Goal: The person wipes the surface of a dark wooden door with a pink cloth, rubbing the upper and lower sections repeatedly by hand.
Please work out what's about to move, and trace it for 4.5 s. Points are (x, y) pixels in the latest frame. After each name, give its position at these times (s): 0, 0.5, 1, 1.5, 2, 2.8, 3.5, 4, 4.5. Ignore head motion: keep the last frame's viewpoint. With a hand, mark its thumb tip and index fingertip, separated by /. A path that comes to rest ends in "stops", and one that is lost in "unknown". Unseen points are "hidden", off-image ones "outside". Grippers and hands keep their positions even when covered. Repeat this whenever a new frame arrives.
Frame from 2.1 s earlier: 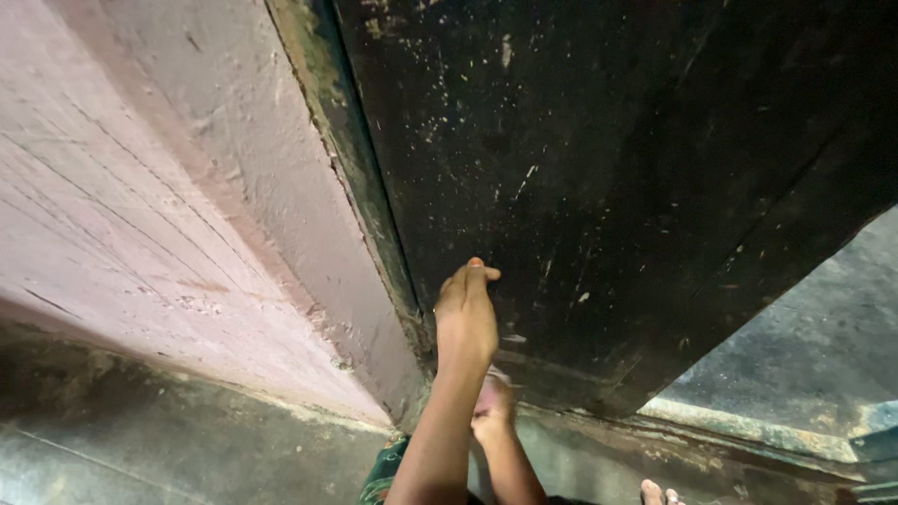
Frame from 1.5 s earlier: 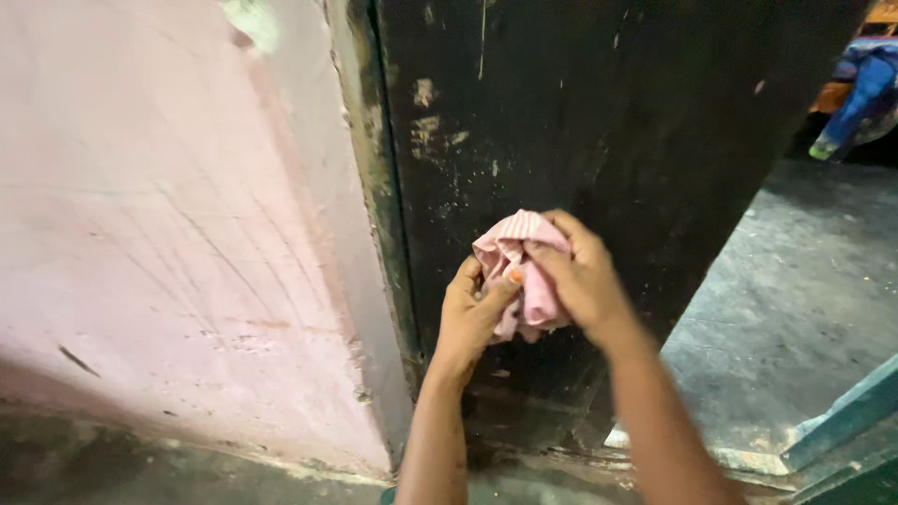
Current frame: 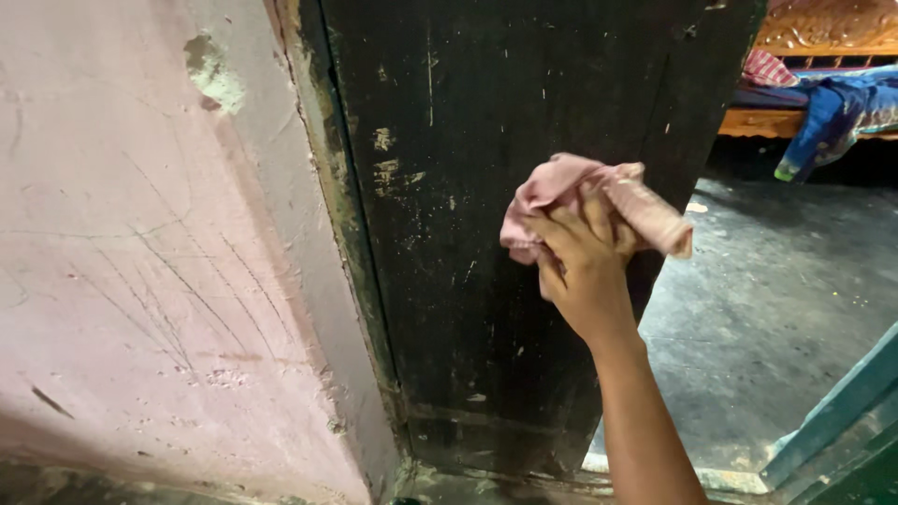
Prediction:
pink cloth: (589, 210) (560, 215) (526, 254) (585, 246) (590, 256) (549, 291) (509, 294) (577, 217) (448, 87)
left hand: (686, 442)/(705, 425) (698, 464)/(714, 438) (666, 435)/(668, 403) (575, 364)/(574, 343) (385, 315)/(368, 295) (442, 325)/(423, 278) (413, 323)/(388, 289) (401, 310)/(379, 287) (393, 310)/(373, 291)
right hand: (535, 254)/(529, 219) (526, 253)/(527, 205) (505, 268)/(492, 245) (561, 245)/(539, 227) (553, 255)/(571, 238) (533, 279)/(568, 255) (491, 298)/(519, 267) (494, 231)/(498, 185) (371, 146)/(376, 63)

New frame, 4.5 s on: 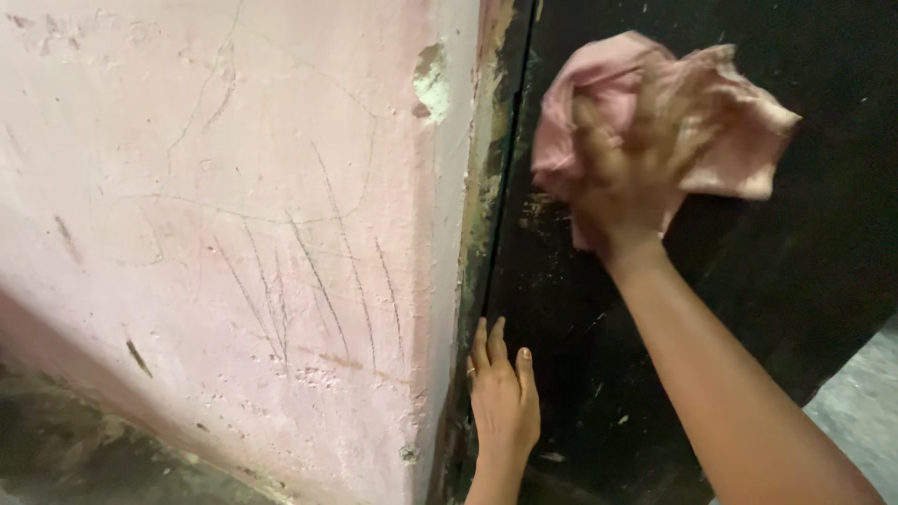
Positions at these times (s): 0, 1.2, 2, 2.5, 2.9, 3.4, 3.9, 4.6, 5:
pink cloth: (652, 129) outside outside outside outside (619, 82) outside outside outside
left hand: (522, 349)/(498, 321) (517, 347)/(492, 318) (532, 354)/(507, 330) (534, 352)/(504, 328) (540, 361)/(506, 333) (544, 369)/(516, 332) (536, 348)/(518, 327) (544, 350)/(520, 324) (539, 348)/(512, 322)
right hand: (541, 174)/(578, 92) outside (638, 67)/outside outside outside (568, 159)/(540, 92) outside outside outside

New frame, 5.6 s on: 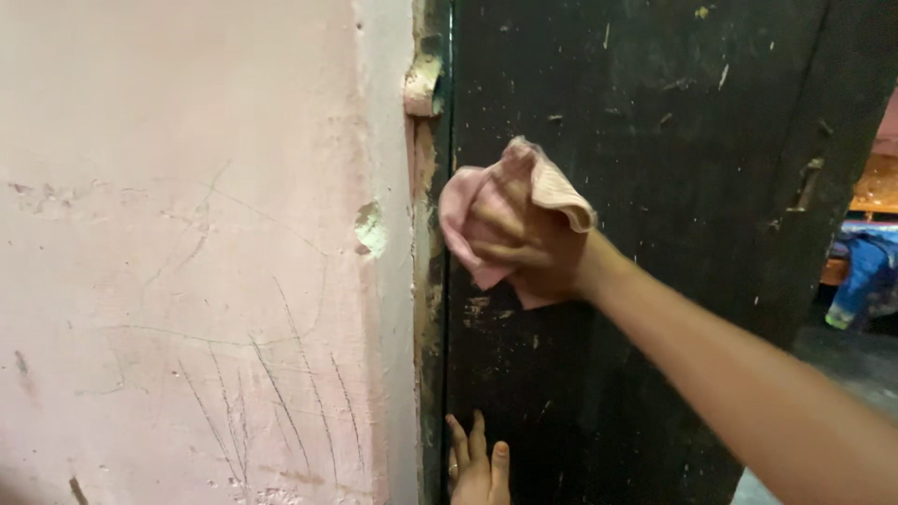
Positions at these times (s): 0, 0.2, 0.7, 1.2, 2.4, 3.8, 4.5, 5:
pink cloth: (514, 217) (665, 163) (549, 278) (751, 262) (695, 298) (582, 358) (548, 382) (653, 369)
left hand: (502, 438)/(475, 413) (494, 439)/(474, 415) (491, 435)/(474, 415) (473, 433)/(469, 409) (458, 424)/(432, 383) (514, 426)/(479, 378) (411, 398)/(411, 375) (402, 405)/(405, 376)
right hand: (511, 261)/(469, 247) (600, 209)/(599, 166) (520, 334)/(504, 295) (647, 283)/(684, 240) (632, 314)/(676, 283) (575, 387)/(554, 339) (529, 389)/(516, 367) (652, 342)/(683, 330)

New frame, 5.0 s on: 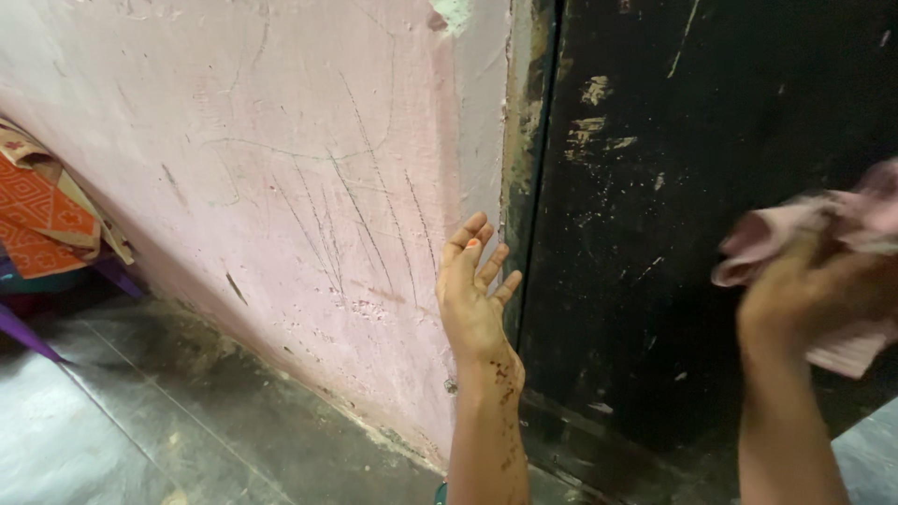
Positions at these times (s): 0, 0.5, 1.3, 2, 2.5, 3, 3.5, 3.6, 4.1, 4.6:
pink cloth: (821, 260) (567, 328) (698, 305) (748, 315) outside (845, 231) (608, 305) (615, 296) (820, 353) outside
left hand: (471, 243)/(480, 217) (465, 246)/(481, 218) (514, 245)/(537, 222) (545, 249)/(571, 225) (556, 252)/(581, 229) (578, 254)/(603, 233) (557, 255)/(585, 236) (556, 254)/(583, 233) (549, 253)/(576, 229) (584, 262)/(608, 240)
right hand: (834, 223)/outside (546, 349)/(520, 318) (658, 297)/(698, 282) (663, 290)/(676, 262) (806, 231)/(889, 206) (755, 230)/(847, 192) (559, 321)/(553, 285) (579, 311)/(558, 284) (770, 308)/(817, 292) (822, 329)/(878, 321)

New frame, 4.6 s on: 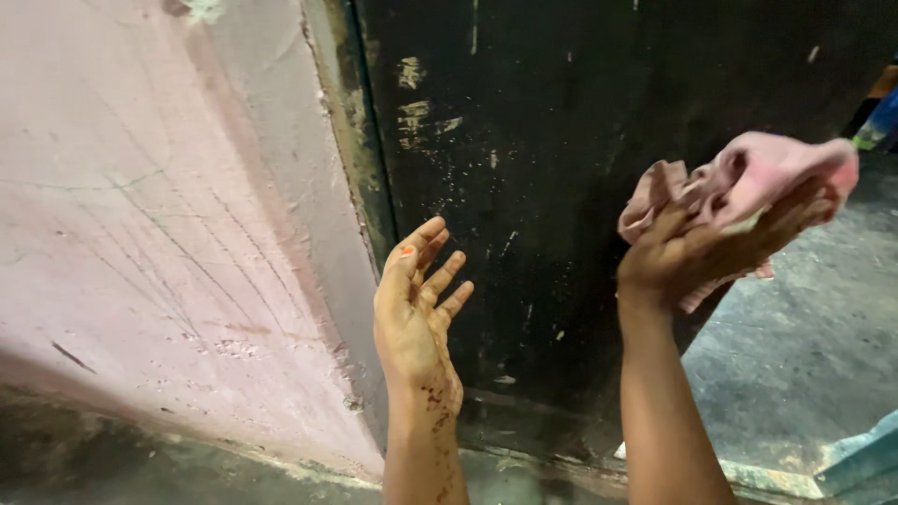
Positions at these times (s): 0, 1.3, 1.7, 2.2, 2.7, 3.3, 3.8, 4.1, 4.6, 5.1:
pink cloth: (741, 196) (712, 323) (624, 446) (662, 388) (585, 425) (558, 367) (538, 449) (433, 401) (611, 307) (599, 303)
left hand: (402, 251)/(433, 222) (590, 339)/(555, 288) (586, 364)/(562, 298) (575, 357)/(562, 297) (583, 335)/(553, 289) (542, 324)/(518, 278) (514, 316)/(454, 292) (513, 315)/(452, 292) (498, 313)/(453, 290) (495, 308)/(449, 289)
right hand: (646, 262)/(683, 246) (686, 311)/(715, 312) (630, 439)/(639, 442) (625, 367)/(633, 366) (565, 429)/(567, 428) (525, 359)/(525, 357) (559, 433)/(548, 432) (497, 380)/(484, 368) (573, 304)/(618, 286) (549, 305)/(585, 284)

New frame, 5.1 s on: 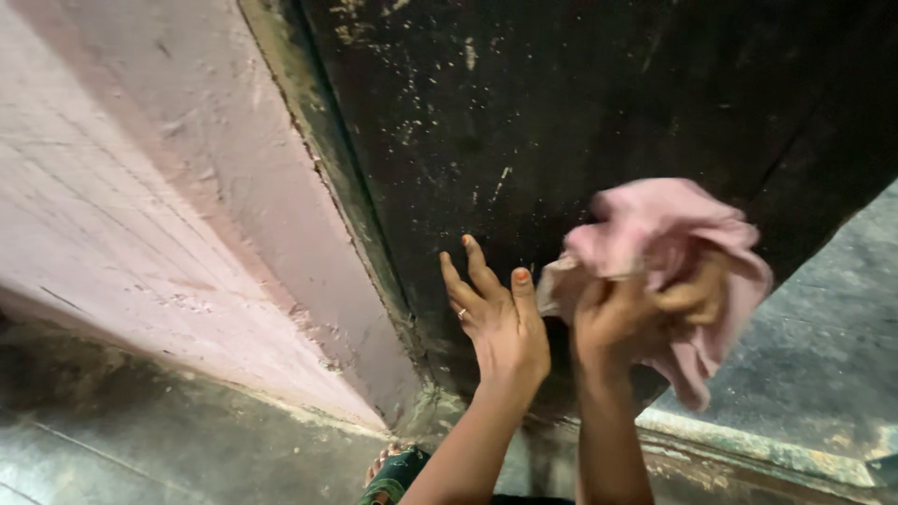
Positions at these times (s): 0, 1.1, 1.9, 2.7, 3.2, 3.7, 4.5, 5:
pink cloth: (662, 267) (582, 262) (510, 385) (634, 327) outside (742, 192) outside (537, 185)
left hand: (520, 268)/(464, 241) (419, 248)/(393, 227) (366, 249)/(352, 237) (640, 323)/(600, 250) (694, 300)/(654, 216) (630, 320)/(572, 215) (578, 293)/(517, 190) (500, 268)/(440, 179)
right hand: (593, 266)/(645, 241) (478, 244)/(492, 225) (459, 381)/(460, 360) (769, 273)/(811, 146) unknown

